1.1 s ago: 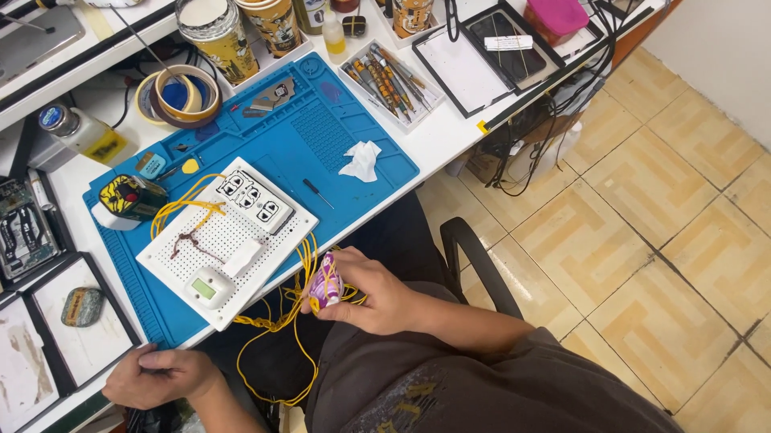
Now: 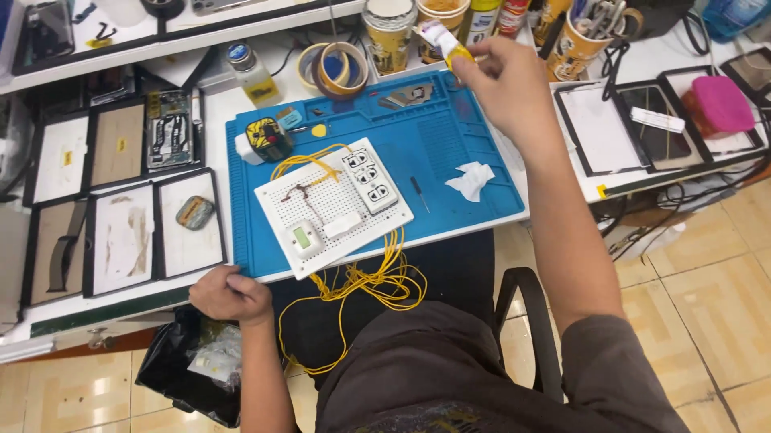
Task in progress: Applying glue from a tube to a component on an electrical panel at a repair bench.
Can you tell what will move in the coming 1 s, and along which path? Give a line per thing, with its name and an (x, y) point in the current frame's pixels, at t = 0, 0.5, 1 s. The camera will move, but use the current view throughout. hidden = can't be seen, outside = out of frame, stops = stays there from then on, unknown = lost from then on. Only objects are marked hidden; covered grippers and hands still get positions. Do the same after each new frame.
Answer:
purple and white glue tube with yellow cap: (443, 42) (384, 15) outside

